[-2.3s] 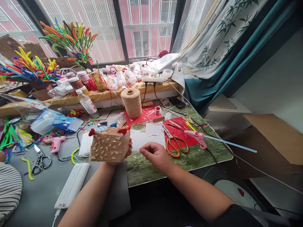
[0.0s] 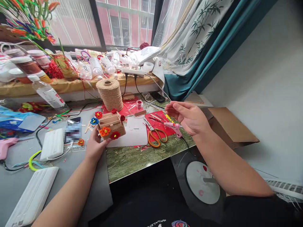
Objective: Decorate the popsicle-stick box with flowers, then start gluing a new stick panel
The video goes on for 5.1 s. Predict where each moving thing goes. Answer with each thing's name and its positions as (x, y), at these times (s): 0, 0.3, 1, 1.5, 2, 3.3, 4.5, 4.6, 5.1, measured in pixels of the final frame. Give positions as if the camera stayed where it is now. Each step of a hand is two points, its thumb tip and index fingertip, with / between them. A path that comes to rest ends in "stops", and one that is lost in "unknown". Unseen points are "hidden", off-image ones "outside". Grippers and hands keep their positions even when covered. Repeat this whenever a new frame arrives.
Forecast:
twine-wrapped popsicle-stick box with flowers: (111, 126) (107, 126) (106, 127) (120, 131) (115, 134) stops
left hand: (112, 137)/(105, 123) (111, 139)/(102, 125) (105, 140)/(102, 127) (119, 145)/(108, 126) unknown
right hand: (176, 104)/(175, 102) (156, 92)/(152, 87) (156, 112)/(153, 116) (156, 117)/(158, 119) (162, 122)/(168, 130) (179, 136)/(177, 131) (151, 156)/(147, 154) (148, 157)/(144, 155) (144, 159)/(140, 158)

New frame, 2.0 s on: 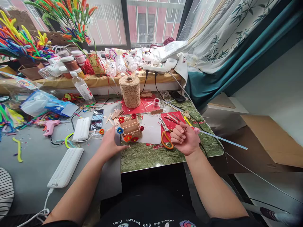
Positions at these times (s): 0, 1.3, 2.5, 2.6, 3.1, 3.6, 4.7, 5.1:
twine-wrapped popsicle-stick box with flowers: (130, 129) (130, 129) (130, 129) (130, 129) (130, 129) (128, 127) (146, 132) (144, 135)
right hand: (179, 124)/(186, 134) (199, 142)/(197, 136) (163, 157)/(159, 154) (160, 158)/(156, 154) (155, 158)/(151, 157) (155, 158)/(152, 158) (153, 145)/(152, 126) (147, 159)/(156, 125)

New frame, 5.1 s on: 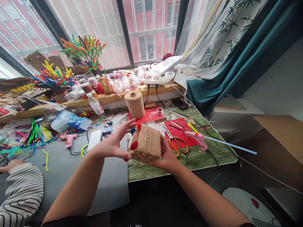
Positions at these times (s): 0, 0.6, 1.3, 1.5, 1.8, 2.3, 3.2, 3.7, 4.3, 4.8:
twine-wrapped popsicle-stick box with flowers: (147, 143) (140, 142) (138, 141) (138, 140) (142, 140) (147, 140) (145, 139) (143, 145) (145, 146) (145, 146)
left hand: (131, 159)/(135, 120) (132, 153)/(136, 126) (131, 151)/(133, 124) (131, 150)/(133, 124) (134, 152)/(132, 126) (143, 151)/(139, 128) (146, 149)/(149, 125) (136, 151)/(149, 132) (140, 152)/(153, 134) (140, 152)/(153, 133)
right hand: (149, 165)/(157, 133) (147, 164)/(154, 134) (149, 159)/(144, 144) (151, 156)/(146, 143) (153, 149)/(154, 134) (158, 142)/(157, 132) (152, 146)/(151, 137) (149, 153)/(148, 148) (149, 147)/(151, 150) (150, 147)/(151, 149)

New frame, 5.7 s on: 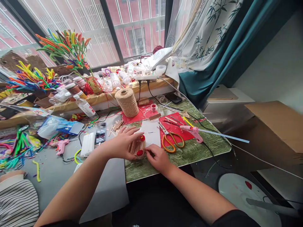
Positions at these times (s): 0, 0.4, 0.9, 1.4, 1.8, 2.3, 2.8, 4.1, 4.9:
twine-wrapped popsicle-stick box with flowers: (137, 147) (133, 146) (132, 147) (126, 139) (121, 132) (121, 125) (125, 125) (138, 130) (142, 138)
left hand: (135, 155)/(144, 133) (111, 135)/(114, 133) (123, 163)/(125, 134) unknown
right hand: (147, 152)/(143, 151) (147, 156)/(144, 153) (142, 165)/(144, 147) (141, 157)/(143, 138) (140, 148)/(142, 133) (131, 155)/(129, 137) (137, 141)/(137, 138) (149, 134)/(146, 129) (154, 127)/(142, 135)

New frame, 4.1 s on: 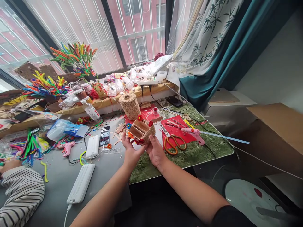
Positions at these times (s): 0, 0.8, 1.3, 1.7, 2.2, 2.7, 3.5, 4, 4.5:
twine-wrapped popsicle-stick box with flowers: (141, 131) (145, 139) (126, 142) (108, 120) (110, 114) (109, 115) stops
white notched sheet of paper: (157, 132) (157, 132) (157, 132) (157, 132) (157, 132) (157, 132) (157, 132) (157, 132) (141, 140)
left hand: (146, 146)/(126, 132) (133, 151)/(130, 136) (121, 152)/(122, 141) (109, 128)/(102, 119) (112, 121)/(106, 113) unknown
right hand: (151, 135)/(148, 131) (155, 129)/(144, 137) (152, 143)/(143, 147) (170, 166)/(164, 163) (168, 165)/(162, 163) (168, 164)/(162, 162) (176, 151)/(165, 136) (162, 143)/(152, 147) (156, 155)/(151, 150)

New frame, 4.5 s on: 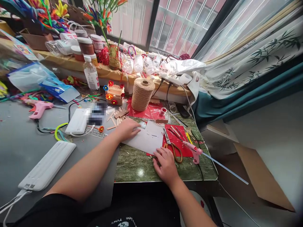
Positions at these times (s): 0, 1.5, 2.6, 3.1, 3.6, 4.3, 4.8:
white notched sheet of paper: (144, 137) (143, 144) stops
left hand: (140, 129)/(141, 127) (138, 142)/(132, 144) (143, 140)/(144, 134) (141, 145)/(144, 136) stops
right hand: (156, 160)/(153, 153) (154, 132)/(155, 127) (174, 158)/(174, 151) (176, 153)/(175, 147) (177, 153)/(176, 146) (155, 130)/(156, 126) (155, 138)/(155, 133)

